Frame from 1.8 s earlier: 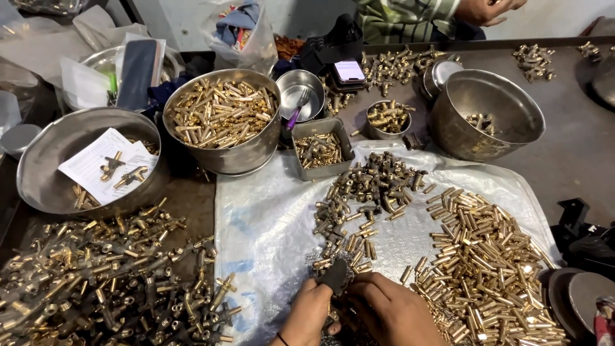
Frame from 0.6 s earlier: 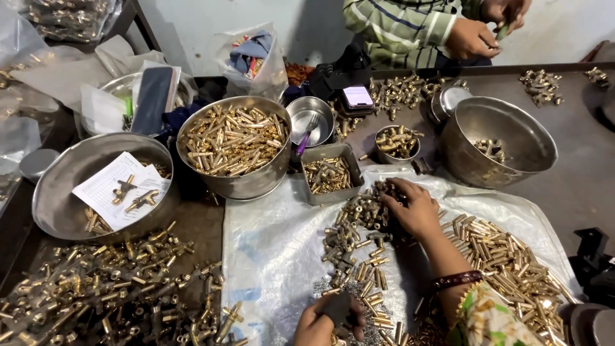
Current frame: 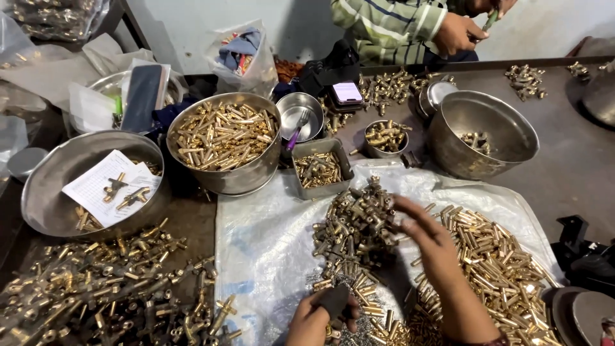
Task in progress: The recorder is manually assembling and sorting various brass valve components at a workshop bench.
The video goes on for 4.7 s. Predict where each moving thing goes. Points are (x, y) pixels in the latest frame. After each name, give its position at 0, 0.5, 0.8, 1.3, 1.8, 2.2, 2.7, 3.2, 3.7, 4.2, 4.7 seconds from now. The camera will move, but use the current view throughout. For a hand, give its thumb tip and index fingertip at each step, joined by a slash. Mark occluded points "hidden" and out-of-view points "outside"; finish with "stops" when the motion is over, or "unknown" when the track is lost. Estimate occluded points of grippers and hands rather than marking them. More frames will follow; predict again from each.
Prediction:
dark brass valve body: hidden (395, 240) (359, 288) (341, 294) (339, 304) (330, 298) (344, 316) (343, 305) (361, 323) (350, 321) (339, 318)
left hand: (341, 290)/(351, 304) (347, 301)/(356, 303) (348, 303)/(360, 292) (347, 302)/(345, 284) (352, 311)/(352, 300) (349, 307)/(351, 291) (355, 331)/(356, 316) (354, 312)/(362, 302) (375, 335)/(376, 324) outside (350, 325)/(349, 303)
right hand: (401, 222)/(396, 202) (394, 265)/(392, 247) (383, 298)/(377, 277) (375, 296)/(370, 281) (369, 296)/(366, 279) (360, 297)/(359, 281) (355, 315)/(357, 306) (412, 265)/(409, 252) (404, 258)/(406, 238) (308, 258)/(309, 252) (354, 315)/(352, 303)

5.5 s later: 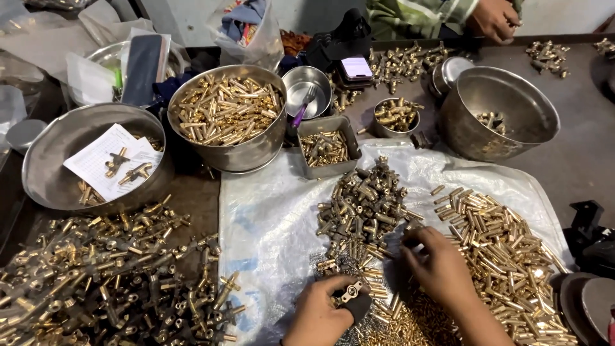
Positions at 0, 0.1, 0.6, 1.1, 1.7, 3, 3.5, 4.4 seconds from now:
dark brass valve body: (350, 293) (349, 288) (349, 300) (345, 320) (335, 311) (335, 311) (332, 298) hidden
dark brass valve body: hidden hidden hidden hidden hidden (407, 226) (368, 247) (355, 297)
small brass spindle: (415, 248) (377, 248) (355, 295) hidden hidden hidden hidden hidden
left hand: (366, 300)/(364, 288) (364, 297)/(362, 286) (363, 311)/(363, 298) (357, 294)/(365, 302) (342, 277)/(355, 290) (346, 282)/(354, 287) (334, 263)/(348, 264) (366, 305)/(367, 288)
right hand: (406, 253)/(405, 240) (393, 266)/(386, 253) (366, 294)/(366, 279) (384, 290)/(379, 275) (413, 296)/(410, 281) (411, 238)/(412, 215) (379, 265)/(374, 244) (373, 287)/(368, 272)

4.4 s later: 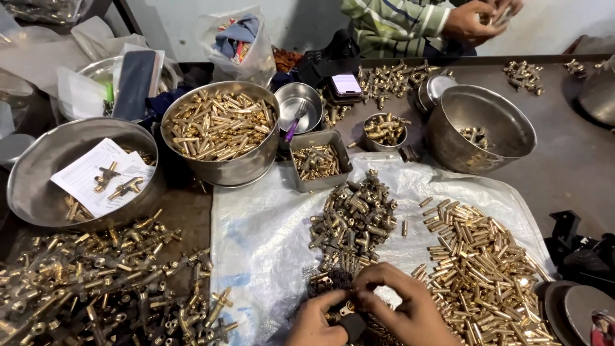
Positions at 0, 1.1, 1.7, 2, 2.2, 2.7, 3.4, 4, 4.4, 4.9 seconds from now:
dark brass valve body: (345, 309) (355, 305) (348, 308) (346, 313) (341, 313) (351, 337) (335, 313) (329, 313) stops
left hand: (356, 317)/(356, 300) (366, 316)/(359, 301) (357, 319)/(352, 299) (356, 319)/(351, 301) (354, 320)/(351, 301) (368, 323)/(374, 328) (336, 287)/(350, 303) (324, 275)/(344, 294) (322, 273)/(342, 295) (317, 266)/(344, 293)
right hand: (363, 299)/(358, 283) (404, 231)/(405, 217) (368, 299)/(358, 286) (366, 302)/(356, 291) (362, 312)/(352, 298) (367, 323)/(357, 294) (424, 294)/(416, 279) (423, 290)/(417, 273) (424, 292)/(418, 279) (407, 281)/(412, 267)

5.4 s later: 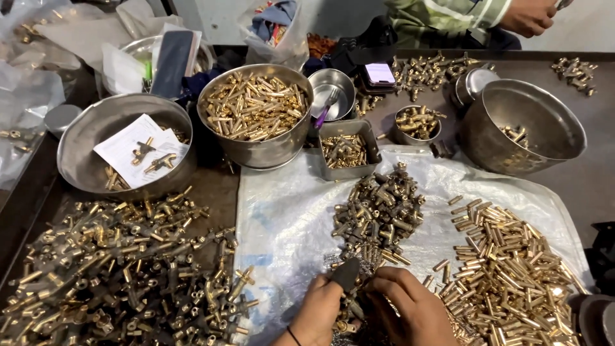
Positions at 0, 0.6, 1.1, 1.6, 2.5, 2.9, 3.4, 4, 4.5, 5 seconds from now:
dark brass valve body: hidden hidden hidden hidden (412, 234) (359, 276) (348, 277) (365, 293) (371, 304) (367, 301)
left hand: (347, 268)/(359, 273) (291, 276)/(292, 262) (116, 279)/(85, 237) (72, 262)/(39, 225) (360, 281)/(371, 282) (349, 267)/(365, 272) (366, 291)/(368, 276) (365, 314)/(370, 291) (376, 319)/(378, 302) (376, 313)/(377, 296)

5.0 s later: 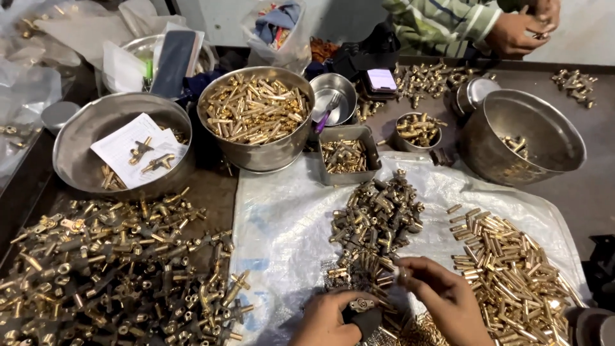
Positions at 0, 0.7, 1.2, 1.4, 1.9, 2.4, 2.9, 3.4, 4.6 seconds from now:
dark brass valve body: (361, 305) (364, 312) (363, 314) (369, 319) (354, 325) (347, 309) (346, 313) (352, 317) hidden
left hand: (370, 317)/(372, 300) (366, 332)/(364, 300) (367, 330)/(371, 319) (371, 337)/(379, 328) (363, 300)/(370, 316) (345, 275)/(358, 312) (341, 278)/(355, 295) (356, 278)/(370, 302) (369, 306)/(375, 290)
right hand: (404, 283)/(400, 264) (386, 308)/(383, 281) (380, 315)/(378, 292) (383, 317)/(378, 294) (442, 290)/(437, 278) (414, 286)/(414, 272) (364, 309)/(367, 298) (372, 303)/(373, 294) (399, 310)/(398, 298)

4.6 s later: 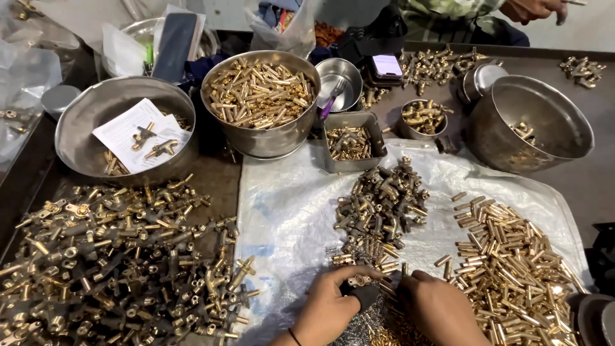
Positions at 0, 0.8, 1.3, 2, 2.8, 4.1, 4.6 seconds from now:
dark brass valve body: (359, 281) (362, 280) (361, 275) (363, 282) (359, 276) (362, 284) (370, 301)
left hand: (374, 292)/(380, 276) (369, 297)/(377, 284) (371, 295)/(376, 277) (372, 292)/(369, 276) (367, 294)/(369, 274) (382, 301)/(383, 293) (371, 312)/(373, 293)
right hand: (403, 297)/(402, 285) (393, 291)/(388, 276) (395, 292)/(388, 276) (396, 285)/(394, 266) (392, 288)/(387, 279) (403, 284)/(398, 275) (387, 307)/(390, 295)

